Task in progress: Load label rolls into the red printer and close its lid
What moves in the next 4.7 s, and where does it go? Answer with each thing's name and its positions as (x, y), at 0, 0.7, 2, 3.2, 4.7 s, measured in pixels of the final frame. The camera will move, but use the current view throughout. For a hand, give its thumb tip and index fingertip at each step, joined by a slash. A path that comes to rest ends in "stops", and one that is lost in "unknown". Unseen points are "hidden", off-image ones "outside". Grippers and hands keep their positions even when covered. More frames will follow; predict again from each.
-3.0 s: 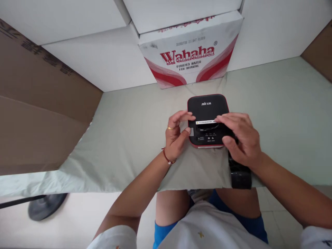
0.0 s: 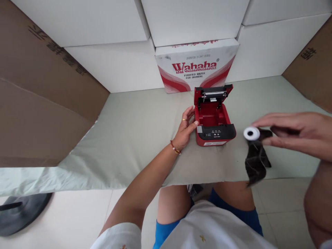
black label roll with white core: (257, 140) (211, 123) hidden (214, 125) (210, 119)
left hand: (196, 122)/(194, 107) (214, 145)/(218, 135) (206, 139)/(207, 120) (198, 128)/(188, 106) (194, 118)/(195, 112)
right hand: (252, 135)/(246, 124) (211, 114)/(208, 114) (234, 122)/(223, 119) (225, 144)/(218, 139) (212, 117)/(208, 112)

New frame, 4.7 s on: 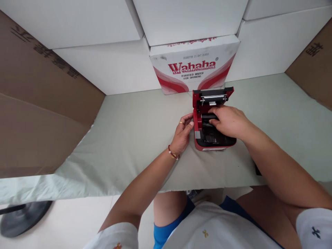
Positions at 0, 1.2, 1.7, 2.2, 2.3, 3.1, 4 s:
red label printer with black hinged lid: (212, 120) hidden (199, 124) (199, 125) (199, 125) (198, 126) (195, 118)
black label roll with white core: (209, 121) (246, 137) (243, 138) (212, 150) stops
black label roll with white core: (258, 169) (258, 169) (258, 169) (258, 169) (258, 169) hidden (199, 129)
right hand: (211, 119)/(207, 115) (244, 132)/(235, 130) (243, 131)/(233, 129) (238, 129)/(232, 120) (253, 128)/(249, 122) unknown

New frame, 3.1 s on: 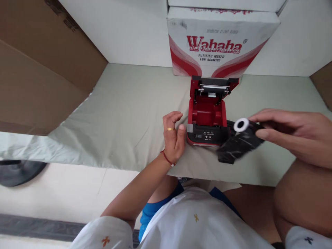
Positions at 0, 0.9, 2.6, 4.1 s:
red label printer with black hinged lid: (209, 115) (205, 106) (209, 116) (207, 118)
black label roll with white core: hidden (205, 120) (242, 152) (242, 152)
left hand: (182, 126)/(184, 115) (206, 150)/(213, 144) (208, 141)/(214, 144) (191, 125)/(175, 98)

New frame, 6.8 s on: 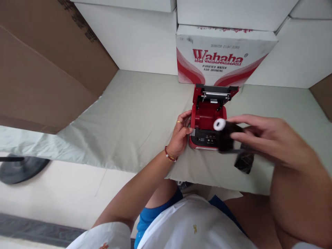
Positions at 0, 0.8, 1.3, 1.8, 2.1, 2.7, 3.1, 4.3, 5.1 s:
black label roll with white core: (220, 129) (209, 122) (209, 122) (209, 122) (209, 122) (209, 122) (209, 122) (250, 141) (226, 162)
left hand: (192, 129)/(190, 113) (201, 148)/(210, 141) (201, 147)/(211, 142) (192, 139)/(192, 117) (191, 133)/(193, 117) (194, 131)/(180, 104) (192, 130)/(187, 110) (191, 120)/(190, 114) (190, 120)/(189, 116)

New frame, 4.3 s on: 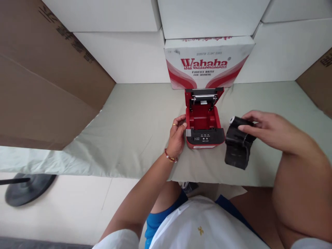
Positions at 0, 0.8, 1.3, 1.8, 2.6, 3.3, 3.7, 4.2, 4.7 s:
black label roll with white core: (241, 135) (222, 157) stops
black label roll with white core: hidden hidden (204, 117) (200, 121) hidden hidden hidden hidden (199, 125)
left hand: (186, 122)/(185, 117) (185, 122)/(185, 119) (188, 138)/(186, 125) (201, 148)/(206, 138) (201, 146)/(208, 139) (189, 136)/(186, 118) (187, 132)/(175, 113) (188, 128)/(177, 109) (186, 127)/(183, 115)

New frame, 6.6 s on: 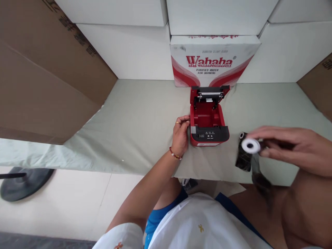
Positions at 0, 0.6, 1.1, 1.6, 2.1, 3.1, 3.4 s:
black label roll with white core: (258, 150) (205, 119) (205, 120) (205, 120) hidden hidden hidden
left hand: (190, 120)/(189, 118) (206, 145)/(208, 134) (208, 145)/(215, 138) (209, 144)/(214, 138) (195, 139)/(196, 118) (198, 126)/(191, 97) (198, 129)/(190, 99)
right hand: (233, 142)/(230, 132) (209, 116)/(203, 111) (227, 89)/(222, 86) (229, 113)/(218, 109) (226, 125)/(215, 121) (223, 144)/(215, 137) (223, 144)/(215, 138)

